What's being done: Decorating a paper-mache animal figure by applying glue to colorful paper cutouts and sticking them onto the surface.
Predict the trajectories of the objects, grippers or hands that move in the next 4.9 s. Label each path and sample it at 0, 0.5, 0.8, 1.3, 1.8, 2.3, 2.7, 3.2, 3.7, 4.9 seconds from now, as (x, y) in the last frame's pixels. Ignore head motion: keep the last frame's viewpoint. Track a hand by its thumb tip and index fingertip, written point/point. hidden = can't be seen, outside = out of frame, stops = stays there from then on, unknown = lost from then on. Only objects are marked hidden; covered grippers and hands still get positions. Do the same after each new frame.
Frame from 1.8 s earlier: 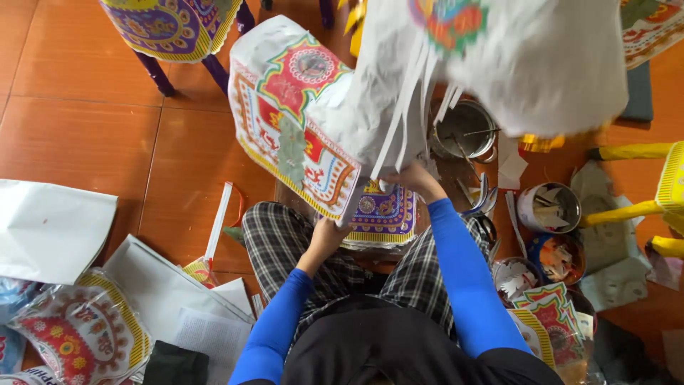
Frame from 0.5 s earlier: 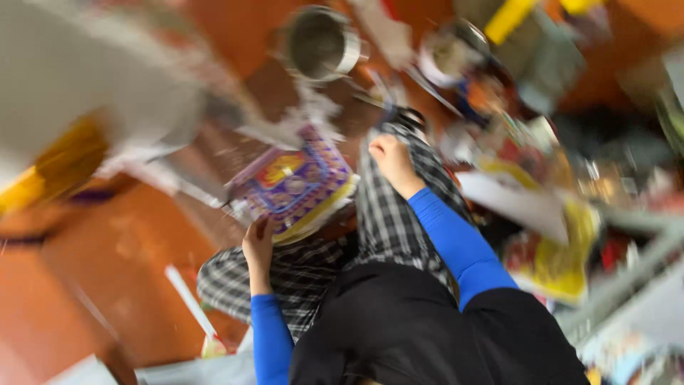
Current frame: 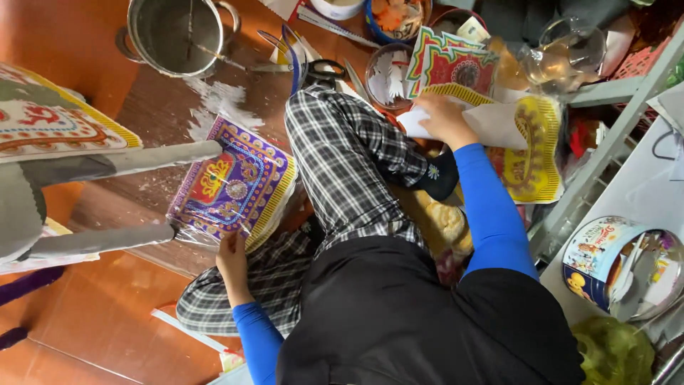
plastic pack of purple cutouts: (235, 186) (235, 186) (235, 186) (235, 186) (235, 186) (235, 186) (235, 186) (236, 173) (244, 147) (255, 200)
red and white paper cutout with white back: (476, 121) (473, 125) (470, 120) (308, 184) (234, 208) (213, 220) (215, 221) (211, 215) (216, 215) (209, 204)
thin glue spreading stick: (219, 56) (219, 56) (219, 56) (219, 56) (182, 58) (203, 59) (189, 54) stops
left hand: (242, 234)/(236, 230) (244, 236)/(238, 231) (245, 234)/(237, 228) (286, 224)/(274, 218) (219, 266)/(218, 261) (207, 273)/(202, 269) (209, 274)/(201, 269) (204, 271)/(194, 266) (201, 269)/(196, 261) (187, 262)/(204, 248)
right hand: (422, 121)/(415, 99) (411, 132)/(403, 128) (411, 121)/(418, 112) (278, 230)/(276, 217) (194, 90)/(193, 83) (227, 103)/(222, 97) (229, 143)/(230, 142) (242, 161)/(244, 153) (267, 126)/(266, 133) (307, 141)/(298, 141)

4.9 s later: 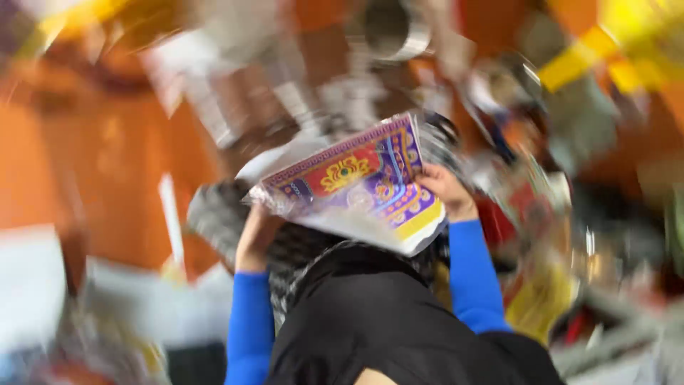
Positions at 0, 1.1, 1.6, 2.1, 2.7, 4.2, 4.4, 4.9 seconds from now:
white paper-mache horse: (230, 59) (230, 59) (230, 59) outside outside (176, 25) stops
plastic pack of purple cutouts: (353, 187) outside (124, 374) stops
red and white paper cutout with white back: (280, 163) (321, 177) (321, 177) (321, 177) (321, 177) (308, 151) (311, 150) (317, 153)
thin glue spreading stick: (383, 65) (383, 65) (383, 65) (383, 65) (383, 65) (368, 130) (341, 138) (326, 117)
left hand: (258, 185)/(277, 187) outside (171, 295)/(154, 298) (256, 127)/(233, 108) (245, 81)/(227, 57) (262, 150)/(240, 143) (258, 158)/(240, 142) (260, 160)/(245, 148)
right hand: (415, 182)/(408, 177) (295, 239)/(279, 231) (329, 186)/(324, 179) (299, 116)/(314, 88) (302, 58)/(309, 30) (369, 108)/(363, 96) (357, 151)/(347, 141) (337, 133)/(330, 125)

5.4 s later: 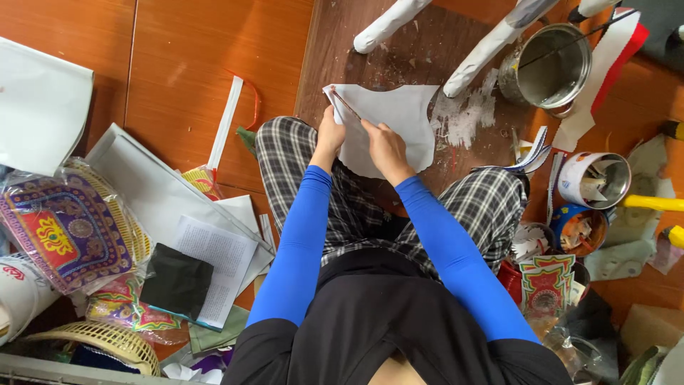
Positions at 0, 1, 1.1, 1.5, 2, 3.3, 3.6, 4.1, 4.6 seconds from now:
red and white paper cutout with white back: (387, 126) (386, 145) (386, 144) (386, 146) (393, 139) (374, 118) (377, 122) (376, 122) (381, 127)
thin glue spreading stick: (349, 109) (369, 126) (369, 125) (369, 128) (352, 115) (390, 175) (442, 146) (461, 147) (542, 92)
left hand: (341, 126)/(335, 105) (339, 105)/(340, 91) (340, 103)/(340, 88) (335, 100)/(337, 85) (345, 134)/(334, 124) (325, 98)/(348, 106) (344, 102)/(351, 109) (360, 114)/(355, 112) (356, 144)/(361, 119)
right hand: (372, 134)/(361, 122) (389, 155)/(379, 141) (389, 155)/(380, 141) (389, 156)/(380, 141) (377, 144)/(366, 131) (421, 190)/(411, 179) (469, 165)/(462, 158) (490, 156)/(486, 154) (552, 125)/(554, 117)

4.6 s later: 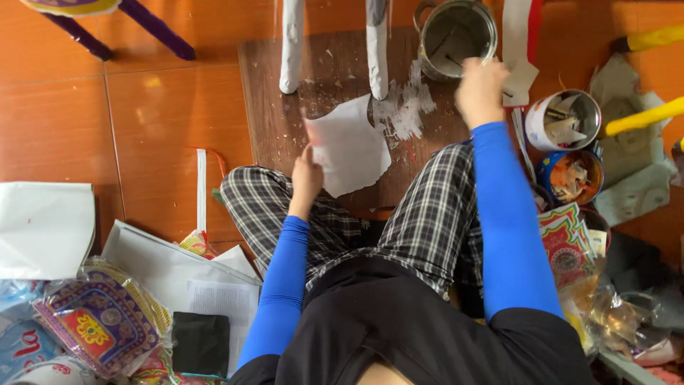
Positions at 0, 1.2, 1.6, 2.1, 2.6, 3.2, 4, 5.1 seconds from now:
white paper-mache horse: (335, 37) (335, 37) (335, 37) (335, 37) (335, 37) outside outside (209, 1)
red and white paper cutout with white back: (347, 148) (361, 155) (355, 61) (354, 1) outside outside hidden (315, 53)
thin glue spreading stick: (457, 62) (490, 68) stops
left hand: (315, 166)/(311, 145) (298, 86)/(318, 79) outside outside outside outside outside (315, 121)/(319, 113)
right hand: (466, 83)/(465, 77) (374, 120)/(367, 125) outside/(430, 5) outside outside outside outside (354, 63)/(357, 43)

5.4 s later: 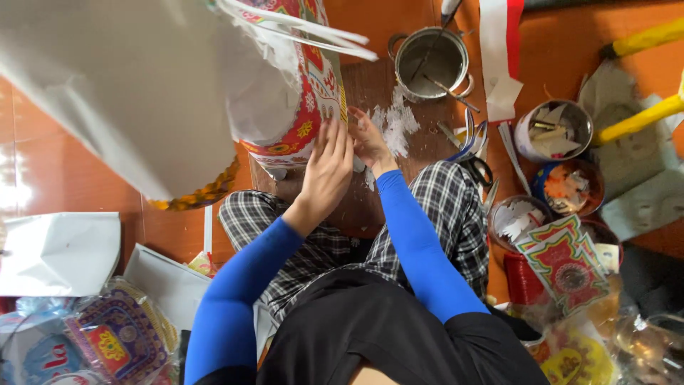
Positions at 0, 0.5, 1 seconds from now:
white paper-mache horse: (214, 91) (286, 100) (401, 63)
red and white paper cutout with white back: (305, 120) (327, 130) (345, 139)
left hand: (348, 147)/(348, 134) (334, 202)/(330, 201) (284, 156)/(283, 146)
right hand: (343, 123)/(349, 103) (368, 121)/(370, 106) (372, 198)/(377, 188)

